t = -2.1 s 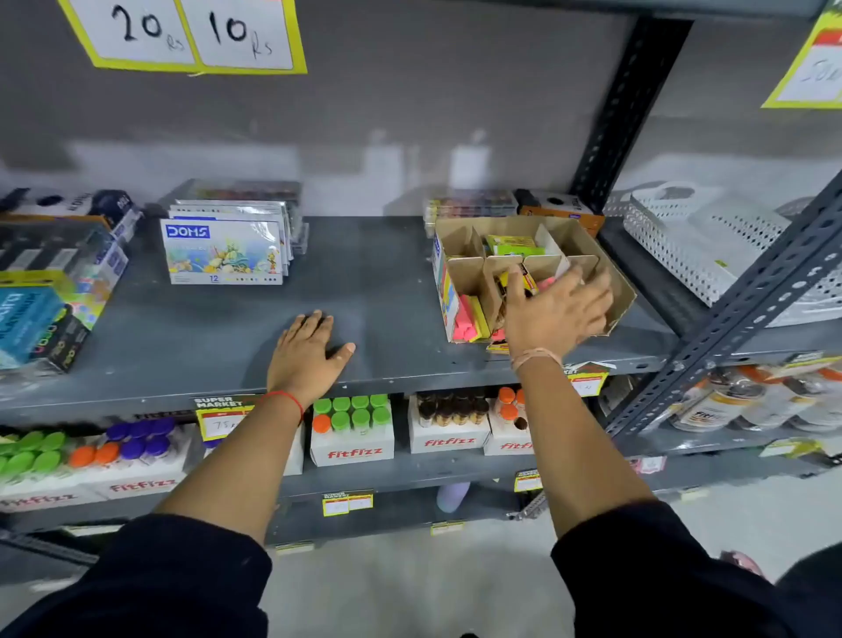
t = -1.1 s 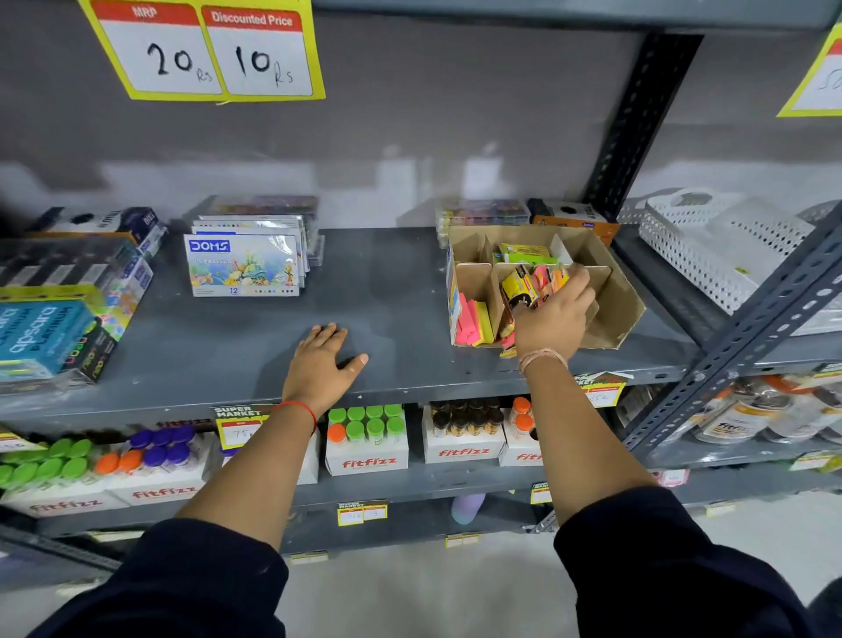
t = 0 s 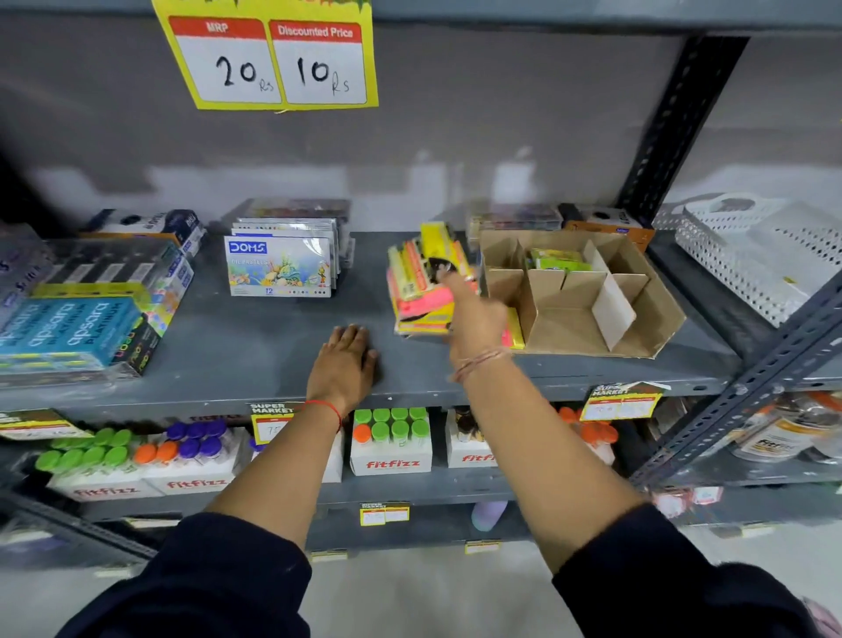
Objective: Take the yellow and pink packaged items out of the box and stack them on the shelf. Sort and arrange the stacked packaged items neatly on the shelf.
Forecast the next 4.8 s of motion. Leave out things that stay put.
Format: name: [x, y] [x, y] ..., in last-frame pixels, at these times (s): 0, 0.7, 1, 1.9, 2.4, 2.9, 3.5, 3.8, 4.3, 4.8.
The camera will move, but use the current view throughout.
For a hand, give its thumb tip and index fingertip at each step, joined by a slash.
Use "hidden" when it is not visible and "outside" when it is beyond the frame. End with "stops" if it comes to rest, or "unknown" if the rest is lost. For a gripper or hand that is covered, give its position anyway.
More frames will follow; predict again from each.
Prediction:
yellow sticky note pack: [441, 250] [462, 312] [460, 312] [435, 298] [432, 297] [358, 283] [361, 301] stops
pink sticky note pack: [424, 300] [445, 337] [440, 327] [440, 327] [440, 327] [440, 327] [440, 327] [437, 318] [371, 358] [379, 359]
left hand: [370, 348]/[361, 326] [355, 348]/[343, 322] [353, 349]/[340, 323] [353, 349]/[340, 320] [353, 349]/[341, 320] [337, 349]/[324, 320] [335, 350]/[324, 322] [335, 350]/[323, 321] [328, 346]/[322, 321] [329, 344]/[324, 318]
right hand: [436, 269]/[451, 289] [475, 312]/[481, 334] [483, 286]/[512, 292] [442, 312]/[444, 303] [442, 303]/[446, 305] [369, 287]/[374, 285] [442, 344]/[427, 284] [454, 347]/[442, 299] [375, 391]/[362, 343] [462, 386]/[448, 326]

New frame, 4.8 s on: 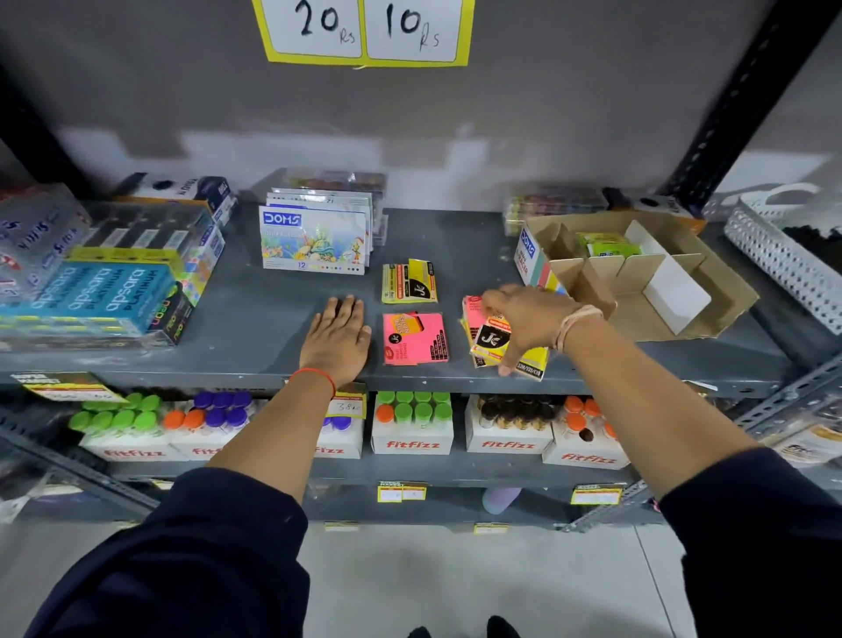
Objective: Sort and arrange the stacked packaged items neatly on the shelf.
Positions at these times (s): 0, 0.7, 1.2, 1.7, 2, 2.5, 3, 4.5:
orange-yellow sticky note pack: [509, 346] [421, 270] [414, 280] stops
pink sticky note pack: [474, 316] [474, 316] [474, 316] [489, 304] [419, 324] [418, 336] stops
orange-yellow sticky note pack: hidden hidden hidden [497, 336] [497, 336] [497, 336] [494, 308] [478, 278]
yellow sticky note pack: hidden [502, 350] [502, 350] [502, 350] [502, 350] [502, 350] [502, 350] [494, 311]
right hand: [500, 374]/[486, 311] [417, 296]/[400, 258] [462, 302]/[441, 237] [496, 336]/[476, 286] [425, 356]/[408, 303] [500, 353]/[464, 280] [514, 338]/[484, 281] [487, 316]/[480, 304]

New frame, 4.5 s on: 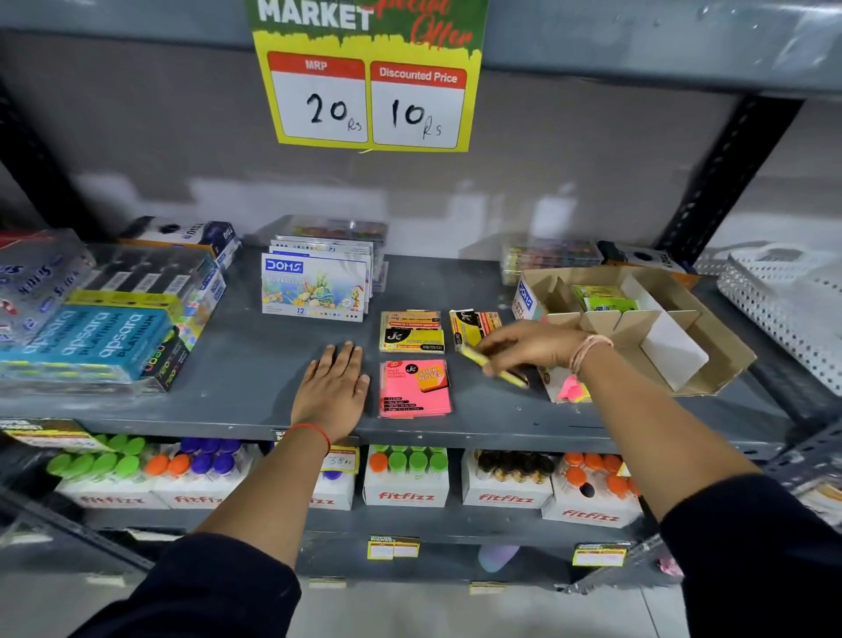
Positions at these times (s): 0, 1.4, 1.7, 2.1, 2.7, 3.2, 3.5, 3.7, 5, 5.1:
yellow sticky note pack: [406, 330] [406, 330] [406, 330] [406, 330] [406, 330] [409, 321] [468, 327] [497, 389] stops
orange-yellow sticky note pack: [412, 330] [417, 292] [422, 295] [471, 319] [478, 332] stops
yellow sticky note pack: [492, 366] [493, 385] [493, 385] [493, 385] [493, 385] [493, 385] [493, 385] [493, 385] hidden hidden
right hand: [484, 370]/[478, 356] [425, 292]/[424, 295] [432, 285]/[428, 285] [479, 315]/[472, 312] [429, 328]/[420, 286] [417, 348]/[404, 291] [476, 348]/[460, 292] [503, 400]/[484, 355] [492, 415]/[492, 368] [490, 412]/[492, 364]

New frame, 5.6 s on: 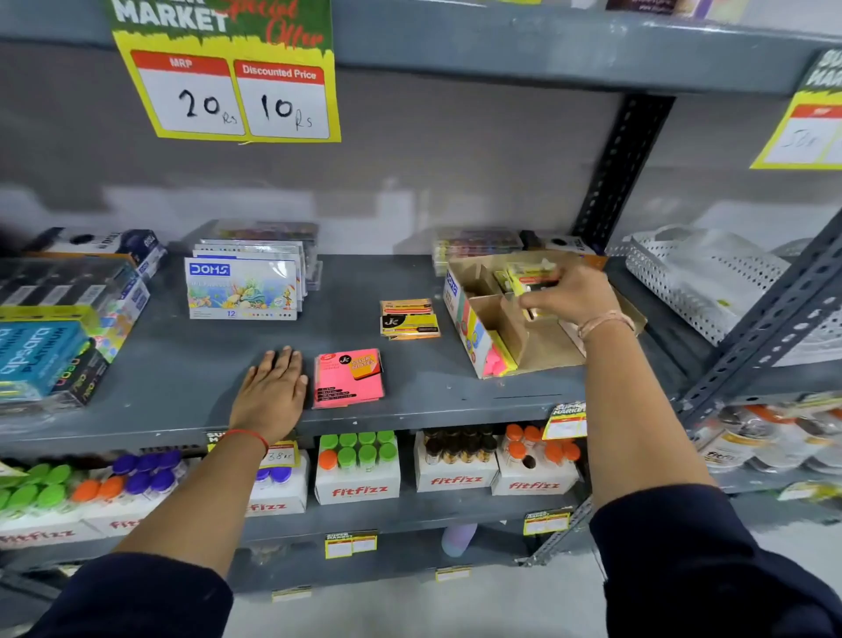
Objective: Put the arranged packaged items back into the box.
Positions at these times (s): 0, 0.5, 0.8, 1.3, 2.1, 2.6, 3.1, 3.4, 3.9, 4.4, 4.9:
yellow sticky note pack: [530, 284] [531, 335] [528, 339] [528, 349] [528, 349] [528, 349] hidden hidden hidden hidden hidden
orange-yellow sticky note pack: [409, 318] [409, 318] [409, 318] [409, 318] [409, 318] [409, 318] [409, 318] [409, 318] [406, 318] [408, 324] [406, 284]
pink sticky note pack: [347, 378] [347, 378] [347, 378] [347, 378] [350, 370] [532, 272] [528, 338] [535, 340] stops
left hand: [302, 372]/[295, 346] [301, 373]/[296, 345] [300, 374]/[296, 345] [300, 373]/[297, 345] [302, 371]/[296, 345] [317, 373]/[298, 354] [320, 372]/[300, 354] [326, 369]/[306, 347] [340, 367]/[323, 342] stops
right hand: [516, 300]/[546, 287] [512, 342]/[537, 321] [511, 349]/[529, 329] [479, 273]/[500, 260] [361, 398]/[358, 334] [512, 292]/[554, 277] [510, 327]/[536, 335] [503, 272]/[532, 277] [425, 340]/[390, 280] [425, 345]/[388, 300] [402, 309]/[405, 247]

